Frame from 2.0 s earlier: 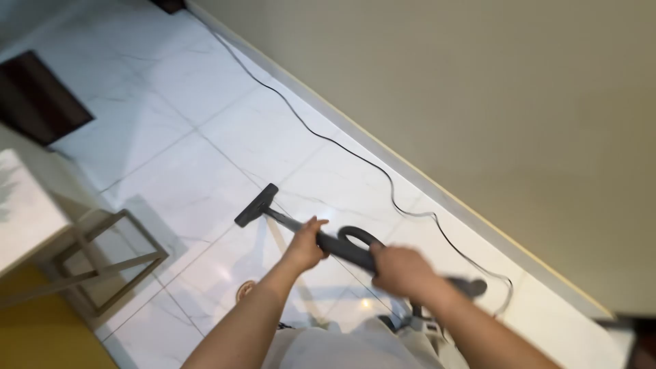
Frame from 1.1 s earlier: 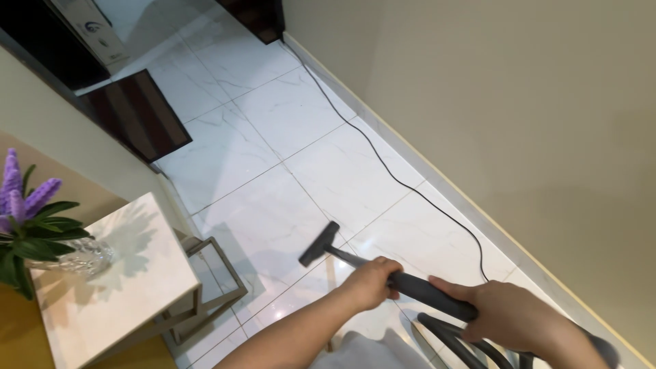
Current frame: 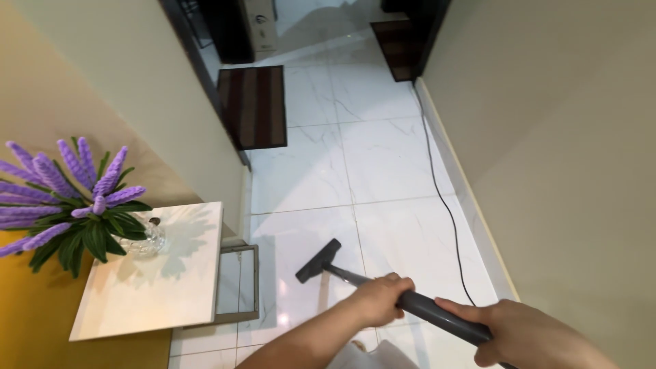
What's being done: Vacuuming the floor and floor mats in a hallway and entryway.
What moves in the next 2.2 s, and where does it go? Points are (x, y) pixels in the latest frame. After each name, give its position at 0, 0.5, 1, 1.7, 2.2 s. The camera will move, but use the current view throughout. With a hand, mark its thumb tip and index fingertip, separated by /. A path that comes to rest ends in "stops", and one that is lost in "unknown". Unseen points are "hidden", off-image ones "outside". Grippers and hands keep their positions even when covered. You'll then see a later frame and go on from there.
black vacuum cleaner wand with floor nozzle: (395, 296) (326, 240) (298, 191) (293, 148) (291, 144)
left hand: (400, 317)/(410, 295) (320, 246)/(331, 236) (305, 208)/(308, 190) (296, 164)/(305, 153) (298, 163)/(304, 149)
right hand: (491, 361)/(441, 307) (359, 280)/(347, 239) (321, 215)/(316, 186) (312, 161)/(318, 148) (305, 157)/(312, 143)

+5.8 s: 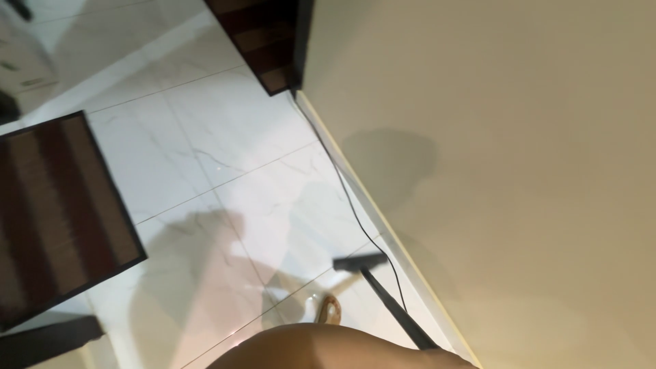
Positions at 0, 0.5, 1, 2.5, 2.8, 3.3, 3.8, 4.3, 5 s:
black vacuum cleaner wand with floor nozzle: (405, 321) (402, 251) (360, 166) (222, 176) (166, 152) (143, 178) (219, 112) (294, 84) (289, 75)
left hand: outside (417, 278)/(438, 269) (371, 200)/(381, 177) (241, 196)/(234, 176) (172, 171)/(173, 150) (168, 190)/(166, 181) (233, 125)/(234, 120) (301, 97)/(305, 89) (300, 76)/(307, 74)

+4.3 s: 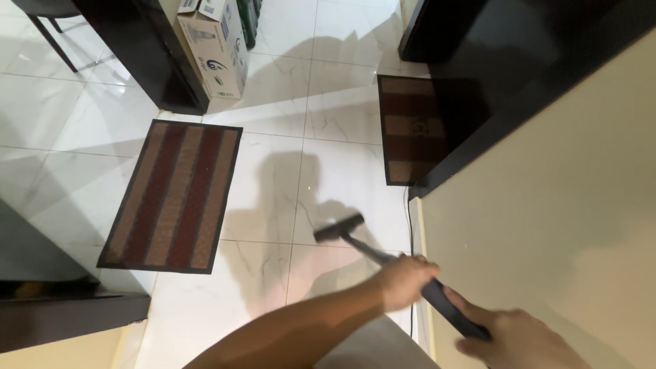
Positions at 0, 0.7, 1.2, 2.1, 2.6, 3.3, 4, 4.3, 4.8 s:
black vacuum cleaner wand with floor nozzle: (418, 279) (418, 251) (425, 245) (464, 281) (428, 271) (316, 214) (255, 190) (183, 199) (150, 186)
left hand: (418, 289)/(428, 285) (429, 257)/(437, 260) (430, 262)/(446, 262) (465, 294)/(489, 296) (435, 288)/(446, 281) (328, 230)/(335, 214) (241, 193)/(250, 173) (189, 207)/(191, 184) (175, 189)/(168, 179)
right hand: (465, 349)/(456, 301) (452, 317)/(453, 273) (434, 309)/(446, 270) (489, 359)/(500, 316) (486, 308)/(476, 287) (371, 255)/(349, 216) (359, 169)/(333, 150) (271, 189)/(245, 172) (215, 157)/(167, 164)

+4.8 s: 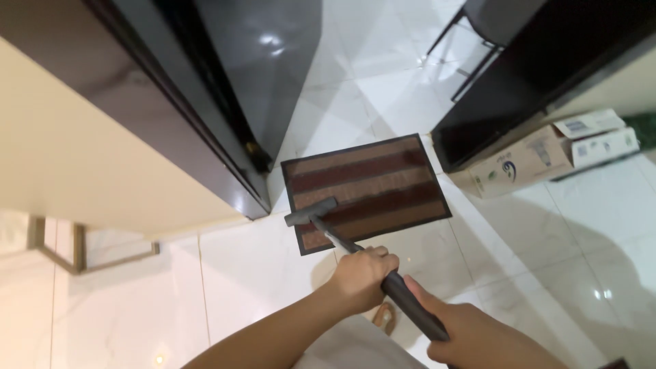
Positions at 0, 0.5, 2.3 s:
black vacuum cleaner wand with floor nozzle: (374, 269) (445, 275) (427, 195)
brown and maroon striped doormat: (364, 192) (364, 192) (380, 190)
left hand: (380, 288)/(388, 278) (458, 299)/(460, 279) (435, 211)/(443, 200)
right hand: (441, 354)/(405, 280) (552, 327)/(494, 275) (527, 254)/(486, 219)

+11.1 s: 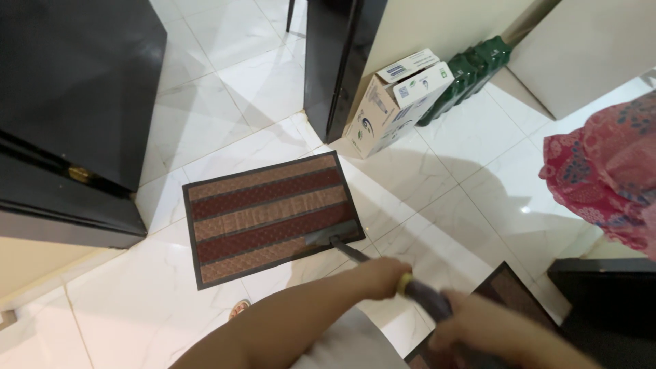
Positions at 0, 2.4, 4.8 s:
black vacuum cleaner wand with floor nozzle: (395, 279) (390, 246) (477, 213)
left hand: (390, 301)/(408, 284) (386, 249)/(391, 240) (533, 234)/(536, 204)

